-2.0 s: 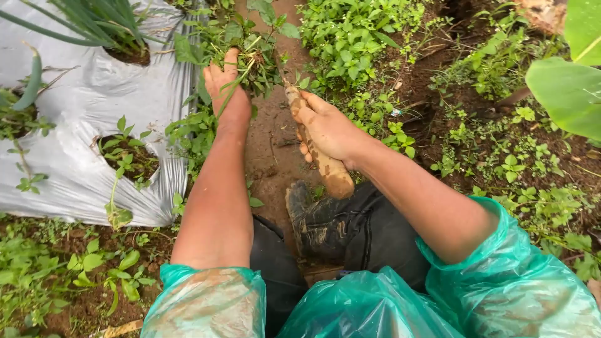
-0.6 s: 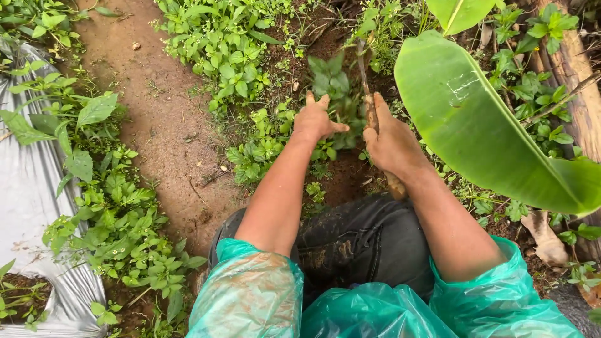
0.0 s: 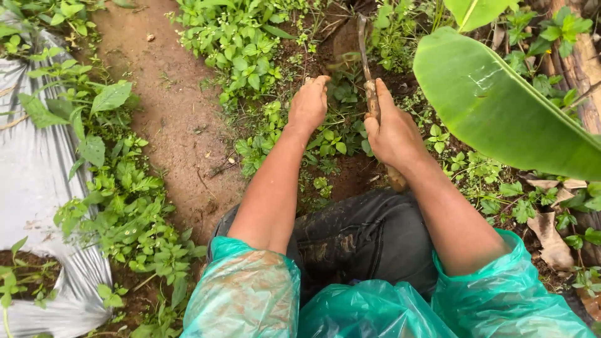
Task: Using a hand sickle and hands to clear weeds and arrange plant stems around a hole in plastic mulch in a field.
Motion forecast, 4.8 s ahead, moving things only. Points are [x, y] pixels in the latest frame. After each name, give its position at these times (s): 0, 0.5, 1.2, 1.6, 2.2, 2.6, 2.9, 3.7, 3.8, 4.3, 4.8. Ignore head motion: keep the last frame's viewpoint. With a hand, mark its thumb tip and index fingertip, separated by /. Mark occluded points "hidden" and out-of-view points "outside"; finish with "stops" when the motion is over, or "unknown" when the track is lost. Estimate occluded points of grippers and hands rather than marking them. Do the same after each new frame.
hand sickle-hoe with wooden handle: [370, 89] [282, 93] [37, 243] outside outside outside outside outside outside stops
left hand: [321, 93]/[328, 80] [260, 101]/[265, 100] [28, 238]/[69, 235] [4, 291]/[22, 284] outside outside outside outside outside outside outside
right hand: [371, 118]/[379, 84] [280, 108]/[296, 96] [69, 245]/[78, 240] outside/[10, 326] outside outside outside outside outside outside outside

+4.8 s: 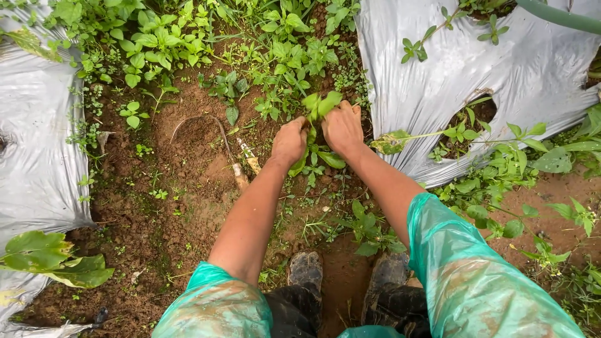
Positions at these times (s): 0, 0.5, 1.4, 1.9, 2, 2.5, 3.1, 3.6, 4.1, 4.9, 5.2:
small knife with yellowish handle: [248, 154] [248, 154] [248, 154] [248, 154] [248, 154] [248, 154] [248, 154] [257, 157] [304, 139] [373, 213] [372, 217]
bunch of light green leafy weeds: [319, 106] [294, 101] [366, 126] [342, 165] [344, 164] [325, 170] hidden hidden [304, 168] [339, 162] [337, 170]
left hand: [305, 135]/[311, 132] [283, 127]/[289, 121] [370, 143]/[370, 137] [349, 174]/[349, 172] [355, 178]/[354, 176] [342, 191]/[336, 193] [301, 194]/[306, 199] [295, 186]/[304, 196] [316, 185]/[326, 202] [337, 189]/[328, 190] [340, 207]/[325, 204]
right hand: [326, 121]/[332, 130] [306, 124]/[303, 119] [392, 152]/[388, 144] [377, 174]/[382, 161] [377, 174]/[380, 165] [358, 187]/[358, 184] [275, 186]/[273, 181] [265, 183]/[263, 177] [319, 157]/[312, 134] [387, 227]/[384, 216] [383, 237]/[379, 225]

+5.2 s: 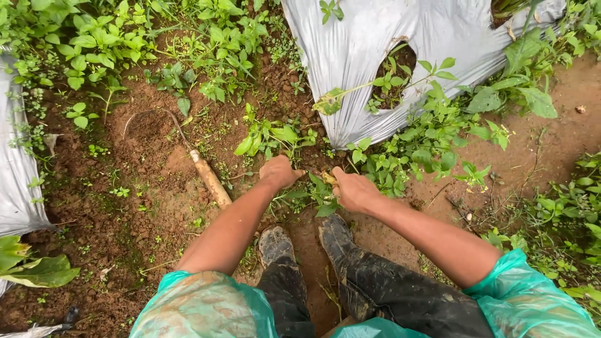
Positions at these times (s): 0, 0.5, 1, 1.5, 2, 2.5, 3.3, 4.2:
small knife with yellowish handle: [326, 177] [322, 176] [319, 177] [330, 164] [337, 155] [335, 154] [327, 152] [390, 139]
bunch of light green leafy weeds: [286, 138] [287, 138] [286, 139] [267, 130] [297, 124] [298, 122] [288, 115] [346, 110]
left hand: [300, 176]/[286, 178] [299, 173]/[291, 176] [297, 171]/[290, 175] [272, 140]/[274, 164] [297, 138]/[295, 132] [304, 143]/[294, 137] [293, 129]/[292, 144] [344, 117]/[346, 115]
right hand: [341, 195]/[337, 186] [334, 194]/[326, 178] [329, 192]/[323, 176] [343, 174]/[335, 162] [348, 170]/[342, 153] [344, 168]/[338, 151] [334, 170]/[330, 152] [393, 160]/[392, 140]

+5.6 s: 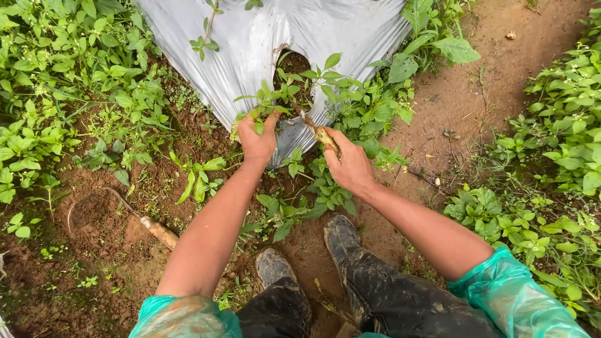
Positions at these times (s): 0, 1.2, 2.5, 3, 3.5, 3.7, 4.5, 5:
small knife with yellowish handle: [319, 133] [321, 129] [313, 110] [310, 107] [310, 114] [316, 119] [323, 137] [337, 160]
bunch of light green leafy weeds: [269, 101] [290, 86] [285, 82] [283, 82] [259, 80] [283, 96] [256, 85] [272, 153]
left hand: [268, 113]/[265, 114] [283, 104]/[277, 94] [275, 103]/[271, 96] [276, 103]/[272, 95] [257, 97]/[256, 92] [286, 111]/[273, 109] [263, 100]/[264, 95] [283, 164]/[286, 169]
right hand: [327, 151]/[321, 133] [328, 147]/[323, 129] [322, 131]/[318, 107] [317, 126]/[313, 101] [320, 133]/[316, 110] [327, 140]/[322, 117] [335, 158]/[328, 138] [349, 173]/[348, 164]

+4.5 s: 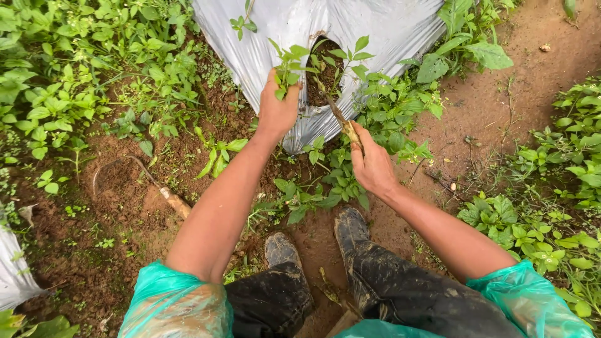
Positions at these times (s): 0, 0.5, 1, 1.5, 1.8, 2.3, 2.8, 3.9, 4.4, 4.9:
small knife with yellowish handle: [347, 127] [355, 153] [363, 160] [353, 158] [353, 159] [343, 156] [336, 165] [316, 186] [332, 196] [337, 208]
bunch of light green leafy weeds: [288, 68] [293, 139] [301, 150] [303, 150] [301, 153] [295, 159] [264, 168] [292, 188] [301, 197] [308, 196]
left hand: [294, 83]/[294, 79] [302, 150]/[304, 156] [305, 154]/[301, 168] [312, 144]/[326, 161] [323, 150]/[323, 162] [311, 161]/[295, 173] [271, 177]/[273, 178] [289, 201]/[281, 204] [303, 208]/[290, 208] [303, 211]/[301, 212]
right hand: [356, 148]/[351, 128] [365, 166]/[365, 158] [372, 175]/[372, 168] [357, 171]/[362, 166] [364, 169]/[364, 164] [359, 170]/[356, 162] [350, 180]/[350, 174] [329, 194]/[321, 184] [339, 204]/[338, 198] [342, 214]/[344, 212]

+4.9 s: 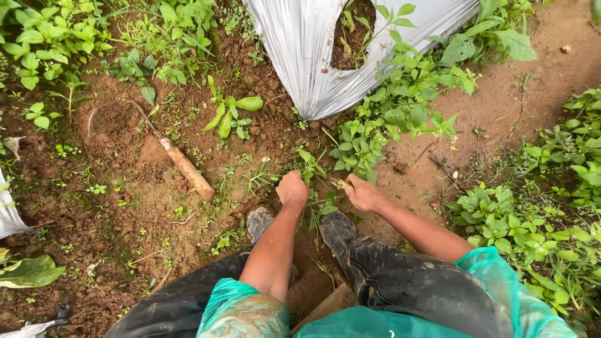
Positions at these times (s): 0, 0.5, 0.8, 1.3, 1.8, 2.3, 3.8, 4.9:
small knife with yellowish handle: [339, 184] [334, 185] [332, 185] [327, 184] [332, 180] [327, 180] [320, 183] [321, 164]
bunch of light green leafy weeds: [311, 169] [311, 167] [307, 165] [305, 165] [307, 164] [306, 163] [305, 169] [248, 177]
left hand: [304, 184]/[301, 184] [305, 181]/[302, 180] [303, 182]/[301, 181] [298, 183]/[299, 184] [298, 181]/[299, 183] [297, 180]/[296, 182] [297, 180]/[295, 181] [242, 173]/[245, 168]
right hand: [344, 190]/[345, 189] [341, 194]/[337, 189] [338, 190]/[332, 185] [338, 190]/[333, 183] [337, 188]/[338, 192] [334, 191]/[330, 185] [325, 192]/[323, 188] [332, 173]/[332, 171]

